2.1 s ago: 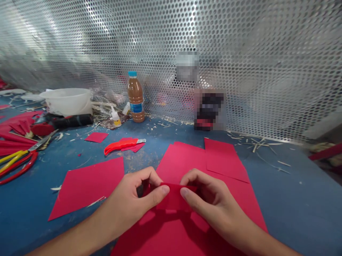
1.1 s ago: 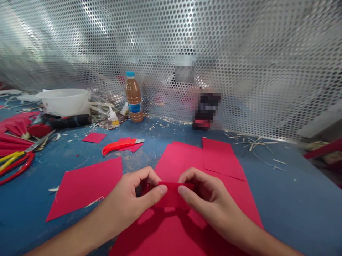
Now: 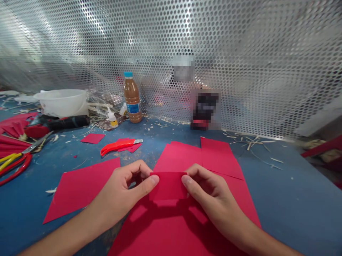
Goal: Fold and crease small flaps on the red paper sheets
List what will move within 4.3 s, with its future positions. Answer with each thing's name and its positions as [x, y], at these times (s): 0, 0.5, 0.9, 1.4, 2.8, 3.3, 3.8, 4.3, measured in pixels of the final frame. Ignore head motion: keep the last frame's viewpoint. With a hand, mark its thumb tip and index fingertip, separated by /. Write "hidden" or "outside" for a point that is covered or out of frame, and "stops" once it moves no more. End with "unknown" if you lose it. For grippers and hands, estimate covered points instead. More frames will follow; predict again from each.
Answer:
small folded red paper square: [169, 186] [168, 187] [165, 191] [166, 191] [168, 193] [184, 206] stops
left hand: [158, 174]/[148, 185] [158, 177]/[149, 187] [159, 181]/[151, 191] [158, 181]/[151, 188] [157, 183]/[155, 191] [171, 190]/[167, 196] stops
right hand: [182, 174]/[189, 190] [180, 175]/[188, 191] [175, 203]/[165, 196] [168, 219]/[156, 204] [164, 225]/[155, 208] [186, 243]/[169, 220] [181, 241]/[169, 217] [187, 238]/[174, 222]

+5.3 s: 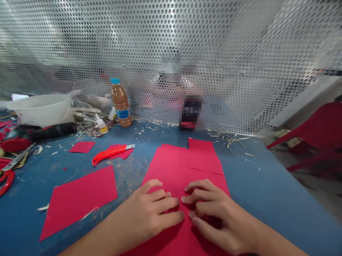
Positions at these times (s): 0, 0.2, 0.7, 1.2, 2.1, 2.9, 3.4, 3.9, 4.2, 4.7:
left hand: [174, 212]/[183, 216] [171, 213]/[180, 218] [176, 219]/[194, 198] [172, 226]/[188, 207] [167, 225]/[164, 229] [154, 225]/[159, 232] [169, 216]/[171, 206] [166, 198]/[166, 207] [178, 226]/[175, 184] [171, 189]/[172, 179]
right hand: [195, 216]/[201, 231] [196, 216]/[201, 231] [197, 215]/[204, 232] [196, 216]/[203, 230] [184, 209]/[187, 219] [198, 215]/[193, 213] [189, 214]/[178, 205] [183, 208]/[178, 201] [181, 200]/[186, 211] [185, 204]/[179, 182]

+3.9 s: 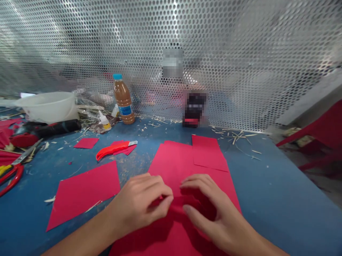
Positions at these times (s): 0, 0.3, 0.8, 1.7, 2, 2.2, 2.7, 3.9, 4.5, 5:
small folded red paper square: [177, 201] [181, 195] [182, 193] [184, 194] [182, 198] [183, 198] [188, 187] [176, 207] [175, 210] [177, 203]
left hand: [168, 193]/[168, 202] [181, 221]/[178, 179] [174, 184]/[174, 174] [171, 194]/[178, 195] [175, 197]/[179, 198] [175, 196]/[178, 201] [154, 169]/[155, 174] [167, 211]/[180, 202] [159, 210]/[176, 206] [159, 189]/[170, 178]
right hand: [186, 204]/[181, 197] [184, 195]/[189, 206] [188, 199]/[181, 178] [190, 191]/[195, 179] [188, 196]/[188, 199] [188, 195]/[187, 199] [196, 180]/[197, 190] [182, 208]/[182, 215] [183, 209]/[186, 218] [186, 195]/[187, 205]

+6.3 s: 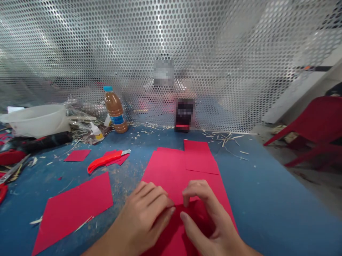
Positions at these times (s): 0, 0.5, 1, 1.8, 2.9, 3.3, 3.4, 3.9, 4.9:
small folded red paper square: [176, 212] [182, 219] [164, 196] [169, 195] [169, 195] [169, 198] stops
left hand: [170, 204]/[172, 211] [170, 217]/[180, 220] [150, 193]/[155, 200] [163, 188]/[172, 188] [158, 206]/[166, 195] [161, 209]/[166, 199] [163, 210]/[167, 199] [162, 208]/[168, 197] [160, 211]/[159, 184]
right hand: [189, 209]/[184, 197] [190, 221]/[185, 216] [193, 203]/[192, 194] [179, 197]/[182, 204] [182, 198]/[172, 188] [186, 203]/[170, 188] [186, 204]/[170, 189] [188, 205]/[171, 189] [189, 201]/[175, 182]

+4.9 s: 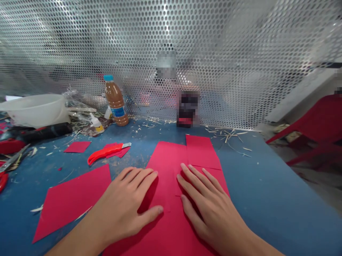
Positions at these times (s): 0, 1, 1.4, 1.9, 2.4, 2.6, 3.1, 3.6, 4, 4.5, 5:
small folded red paper square: [170, 193] [172, 203] [178, 202] [180, 204] [180, 203] [181, 203] [180, 203] [180, 204] [179, 195] [182, 195] [174, 190]
left hand: [159, 204]/[159, 178] [175, 226]/[168, 175] [169, 198]/[167, 204] [172, 210]/[166, 214] [172, 206]/[165, 215] [171, 205]/[166, 215] [172, 205]/[165, 215] [171, 207]/[165, 215] [167, 201]/[161, 214] [168, 202]/[164, 213] [165, 197]/[160, 211]
right hand: [189, 195]/[176, 176] [183, 206]/[176, 206] [185, 199]/[182, 181] [186, 192]/[186, 183] [187, 191]/[186, 184] [187, 192]/[187, 184] [187, 192]/[187, 183] [185, 193]/[187, 184] [181, 197]/[182, 183] [177, 197]/[179, 208] [189, 187]/[189, 187]

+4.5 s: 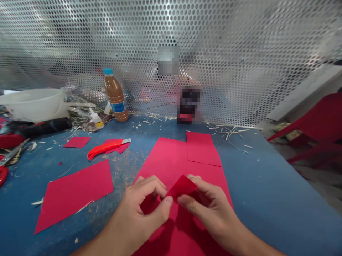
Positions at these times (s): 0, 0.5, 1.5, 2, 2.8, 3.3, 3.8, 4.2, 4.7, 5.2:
small folded red paper square: [182, 191] [174, 185] [175, 188] [163, 187] [162, 186] [164, 187] [162, 186] [163, 184] [166, 185] [167, 185]
left hand: [168, 197]/[164, 208] [164, 192]/[159, 206] [166, 191]/[159, 206] [150, 188]/[148, 193] [146, 188]/[155, 196] [152, 207]/[152, 212] [147, 204]/[153, 211] [155, 194]/[159, 200] [164, 195]/[172, 197] [162, 192]/[175, 190]
right hand: [177, 192]/[179, 203] [189, 182]/[189, 183] [193, 177]/[186, 176] [172, 210]/[162, 194] [169, 212]/[162, 194] [171, 211]/[163, 193] [174, 209]/[167, 193] [177, 203]/[171, 191] [176, 201]/[169, 190] [174, 202]/[169, 191]

